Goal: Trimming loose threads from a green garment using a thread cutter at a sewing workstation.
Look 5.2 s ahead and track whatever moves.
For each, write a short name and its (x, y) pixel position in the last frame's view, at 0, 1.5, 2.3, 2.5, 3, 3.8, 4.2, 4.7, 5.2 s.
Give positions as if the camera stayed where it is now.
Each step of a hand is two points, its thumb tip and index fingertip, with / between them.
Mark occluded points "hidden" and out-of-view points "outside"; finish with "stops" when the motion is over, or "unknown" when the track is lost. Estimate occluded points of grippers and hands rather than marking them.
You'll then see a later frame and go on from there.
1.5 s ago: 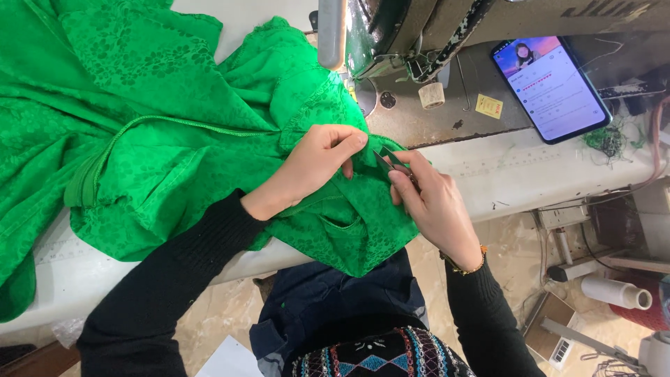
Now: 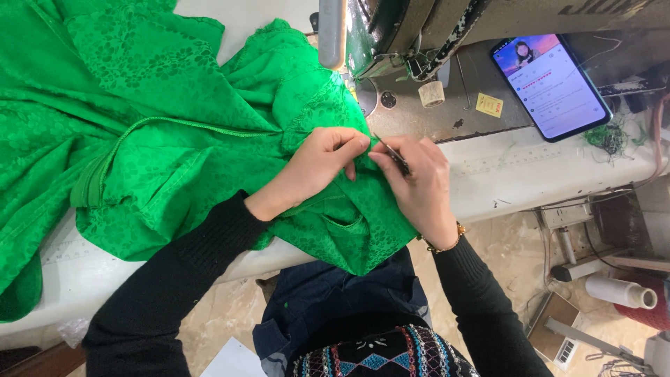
green patterned garment: (188, 134) (190, 135) (191, 134) (188, 134) (177, 130) (131, 168) (146, 161) (153, 149) (175, 140)
metal thread snips: (394, 156) (416, 172) (392, 173) (391, 176) (425, 178) (400, 156) (429, 179) (401, 156) (426, 156)
left hand: (363, 143)/(368, 161) (386, 174)/(384, 183) (382, 151)/(377, 162) (381, 150)/(377, 163) (354, 165)/(350, 156) (188, 171)/(180, 150) (314, 173)/(354, 184) (274, 121)/(307, 117) (335, 151)/(343, 140)
right hand: (370, 155)/(375, 151) (400, 160)/(397, 150) (384, 174)/(409, 184) (384, 178)/(409, 183) (397, 193)/(410, 183) (399, 130)/(408, 145) (408, 143)/(422, 169) (402, 145)/(409, 146) (422, 168)/(407, 154)

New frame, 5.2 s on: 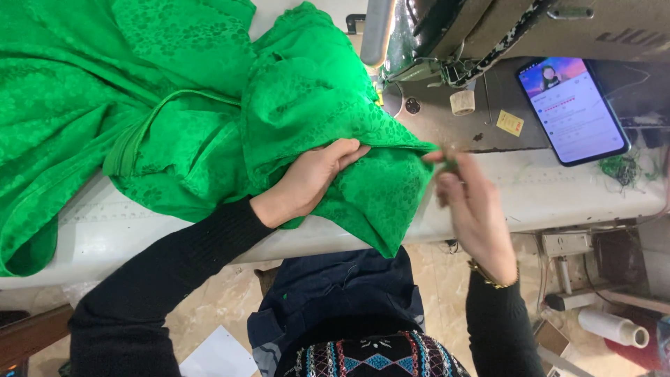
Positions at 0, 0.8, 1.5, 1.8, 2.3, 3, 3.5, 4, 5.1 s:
metal thread snips: (448, 161) (390, 149) (423, 147) (406, 149) (446, 153) (450, 192) (444, 177) (411, 168) (448, 158)
left hand: (356, 147)/(364, 138) (350, 158)/(366, 163) (357, 162)/(377, 163) (357, 149)/(372, 147) (357, 145)/(372, 145) (412, 181)/(418, 186) (396, 169)/(390, 174) (393, 150)/(383, 155) (375, 151)/(363, 156)
right hand: (443, 172)/(429, 157) (358, 151)/(364, 134) (404, 140)/(404, 134) (369, 149)/(381, 136) (425, 146)/(435, 154) (415, 176)/(429, 178) (420, 169)/(425, 159) (407, 169)/(420, 175) (413, 166)/(421, 162)

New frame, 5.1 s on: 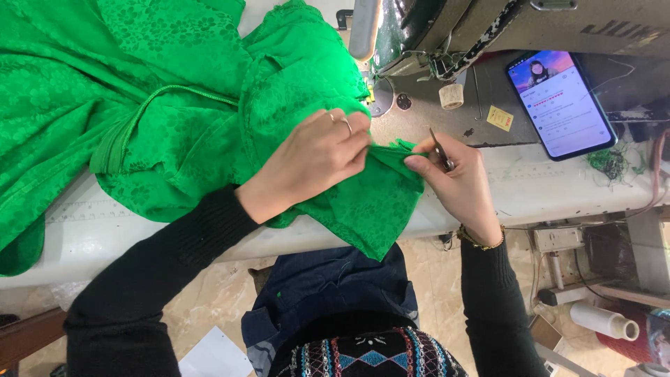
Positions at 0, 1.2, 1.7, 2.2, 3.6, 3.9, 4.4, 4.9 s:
metal thread snips: (441, 151) (413, 167) (432, 161) (432, 187) (404, 182) (398, 185) (434, 163) (453, 167)
left hand: (367, 144)/(355, 149) (370, 123)/(346, 142) (371, 125)/(351, 148) (409, 175)/(418, 173) (393, 164)/(386, 167) (392, 165)/(384, 168) (381, 175)/(379, 161) (367, 147)/(352, 142)
right hand: (406, 159)/(414, 156) (385, 152)/(390, 138) (408, 141)/(412, 141) (422, 167)/(423, 171) (402, 185)/(413, 189) (394, 187)/(409, 189) (409, 174)/(404, 141) (416, 166)/(426, 170)

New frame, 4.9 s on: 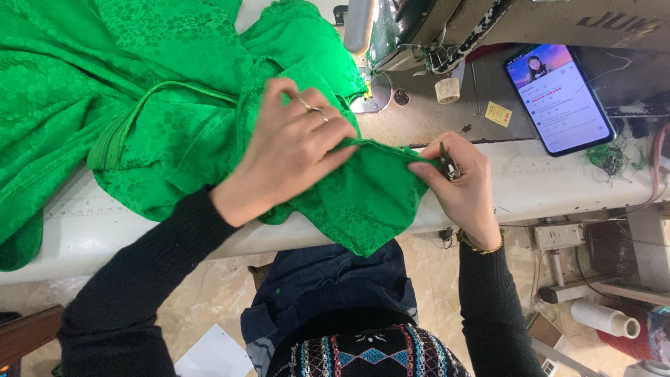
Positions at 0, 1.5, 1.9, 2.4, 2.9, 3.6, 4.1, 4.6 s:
metal thread snips: (448, 162) (419, 142) (438, 143) (445, 178) (440, 191) (398, 179) (419, 172) (454, 151)
left hand: (362, 142)/(345, 137) (372, 144)/(376, 144) (370, 154)/(372, 152) (386, 222)/(386, 207) (393, 176)/(390, 187) (384, 156)/(375, 167) (388, 173)/(370, 145) (342, 144)/(344, 136)
right hand: (411, 161)/(421, 165) (383, 134)/(392, 125) (420, 124)/(422, 129) (423, 158)/(427, 166) (414, 178)/(413, 170) (381, 182)/(405, 187) (389, 194)/(385, 141) (422, 143)/(430, 153)

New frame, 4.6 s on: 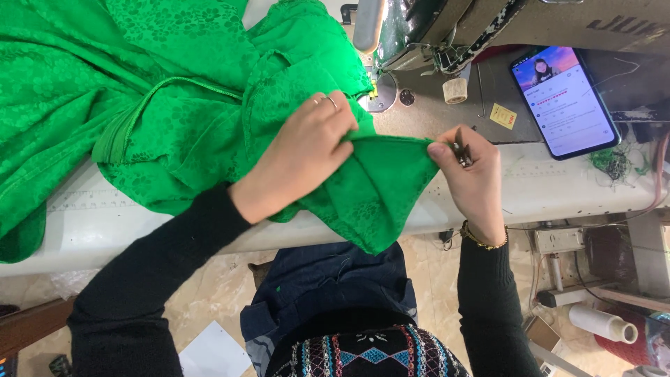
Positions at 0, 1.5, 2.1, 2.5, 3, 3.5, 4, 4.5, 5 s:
metal thread snips: (460, 151) (399, 156) (423, 150) (407, 144) (449, 149) (445, 193) (439, 178) (395, 175) (427, 173)
left hand: (347, 141)/(350, 133) (371, 129)/(385, 135) (369, 130)/(381, 134) (371, 139)/(382, 142) (375, 144)/(386, 113) (413, 180)/(421, 181) (397, 154)/(396, 161) (396, 146)/(395, 158) (377, 135)/(374, 151)
right hand: (427, 142)/(435, 152) (394, 165)/(388, 130) (402, 148)/(398, 127) (385, 140)/(390, 138) (424, 142)/(429, 146) (422, 169)/(431, 175) (427, 197)/(417, 153) (389, 173)/(403, 186) (397, 181)/(395, 139)

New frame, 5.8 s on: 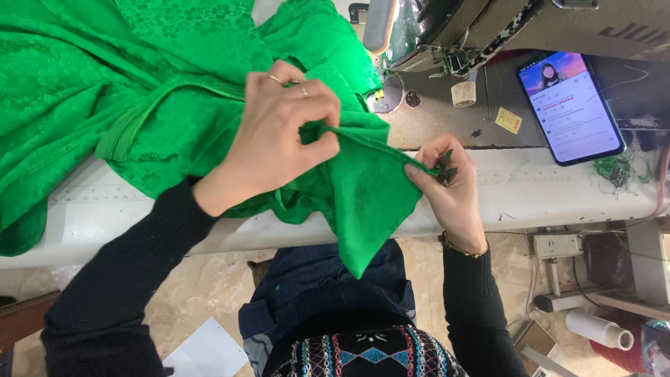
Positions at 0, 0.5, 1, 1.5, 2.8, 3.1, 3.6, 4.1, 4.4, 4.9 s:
metal thread snips: (444, 170) (439, 173) (421, 188) (429, 168) (420, 151) (412, 146) (438, 147) (437, 171) (436, 146) (405, 162)
left hand: (333, 133)/(327, 134) (352, 174)/(341, 177) (375, 135)/(385, 138) (375, 144)/(384, 148) (376, 141)/(389, 136) (376, 143)/(387, 140) (377, 143)/(389, 140) (391, 160)/(410, 110) (376, 145)/(385, 143) (372, 136)/(381, 147)
right hand: (408, 164)/(431, 168) (401, 156)/(404, 152) (411, 160)/(409, 163) (396, 143)/(400, 137) (405, 153)/(426, 158) (399, 150)/(419, 155) (426, 148)/(431, 135) (416, 156)/(420, 174) (421, 131)/(420, 138) (377, 150)/(387, 125)

